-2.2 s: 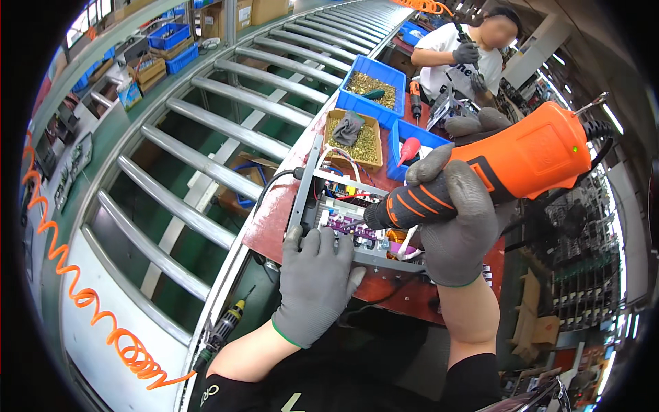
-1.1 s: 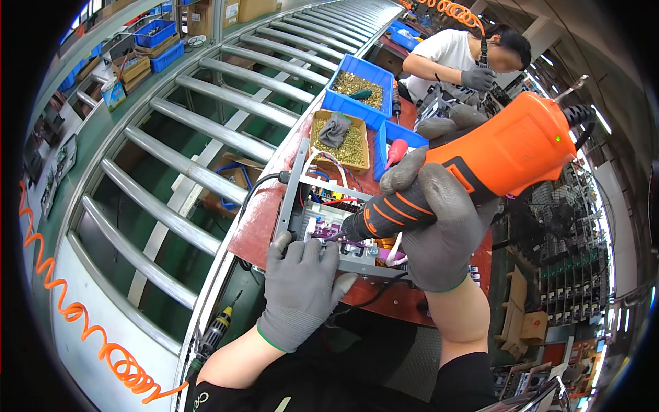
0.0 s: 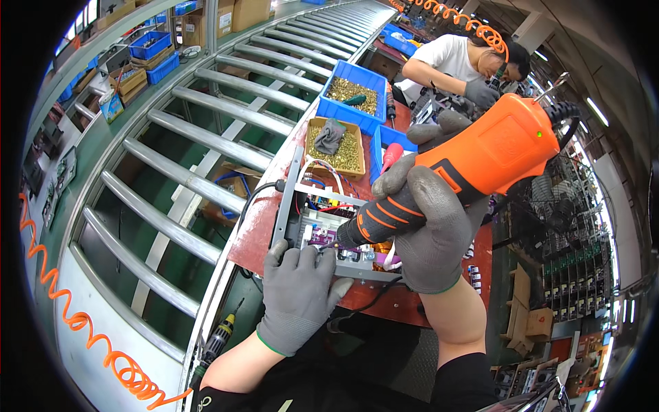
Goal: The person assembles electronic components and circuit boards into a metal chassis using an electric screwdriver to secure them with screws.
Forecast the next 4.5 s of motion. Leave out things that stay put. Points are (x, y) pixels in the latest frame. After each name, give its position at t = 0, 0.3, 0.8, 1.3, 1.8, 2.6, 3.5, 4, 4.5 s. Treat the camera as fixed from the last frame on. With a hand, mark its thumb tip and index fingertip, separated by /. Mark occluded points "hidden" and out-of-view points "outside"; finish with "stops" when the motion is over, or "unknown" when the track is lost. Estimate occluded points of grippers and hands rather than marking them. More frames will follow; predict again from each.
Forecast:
orange and black electric screwdriver: (449, 177) (440, 180) (335, 158) (337, 161) (359, 169) (402, 159) (419, 174) (567, 157) (515, 361)
left hand: (344, 282)/(329, 253) (342, 281)/(328, 256) (336, 280)/(324, 251) (336, 278)/(320, 249) (344, 281)/(321, 250) (346, 282)/(327, 256) (341, 278)/(327, 251) (326, 268)/(318, 247) (311, 252)/(316, 227)
right hand: (406, 178)/(439, 117) (385, 193)/(412, 129) (307, 164)/(338, 104) (304, 178)/(325, 103) (323, 172)/(341, 129) (353, 173)/(362, 113) (378, 174)/(399, 109) (588, 162)/(563, 127) (542, 364)/(553, 344)

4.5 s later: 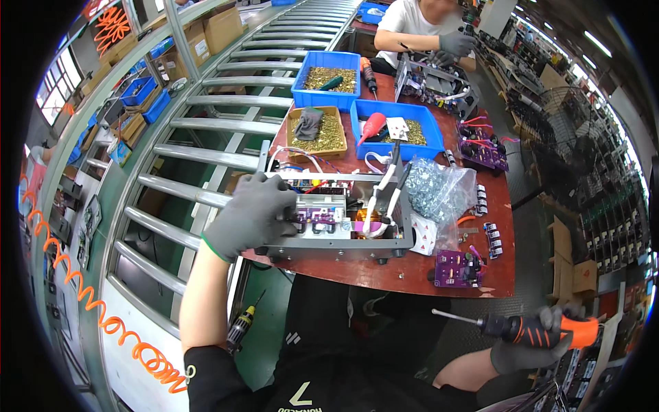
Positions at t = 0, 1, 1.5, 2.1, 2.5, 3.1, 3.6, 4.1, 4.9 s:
orange and black electric screwdriver: (537, 331) (502, 335) (498, 331) (490, 330) (489, 327) (489, 329) (489, 327) (489, 331) (485, 325)
left hand: (292, 232)/(292, 208) (310, 231)/(291, 213) (339, 247)/(318, 220) (276, 231)/(268, 212) (273, 233)/(265, 212) (276, 234)/(265, 212) (279, 233)/(269, 211) (279, 232)/(270, 208) (288, 230)/(281, 204)
right hand: (569, 335)/(582, 306) (522, 331)/(525, 320) (516, 329)/(520, 316) (510, 326)/(513, 312) (509, 323)/(513, 309) (508, 325)/(512, 310) (509, 323)/(511, 310) (517, 322)/(512, 309) (513, 316)/(505, 306)

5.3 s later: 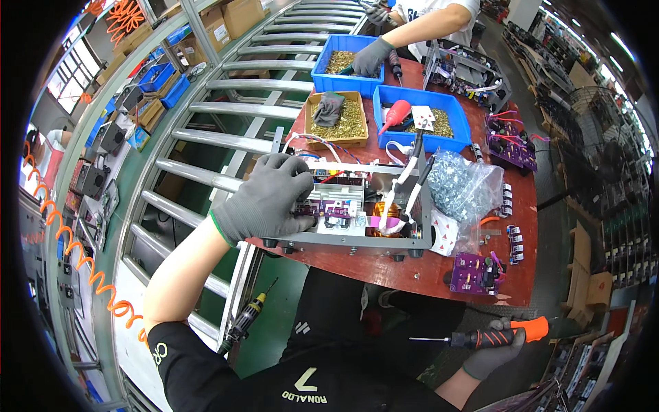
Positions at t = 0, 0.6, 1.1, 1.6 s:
orange and black electric screwdriver: (495, 336) (491, 345) (485, 344) (481, 352)
left hand: (308, 222)/(305, 190) (335, 223)/(332, 192) (336, 219)/(334, 186) (330, 217)/(331, 180)
right hand: (524, 331)/(518, 319) (521, 341)/(520, 325) (506, 343)/(513, 325) (501, 349)/(508, 336)

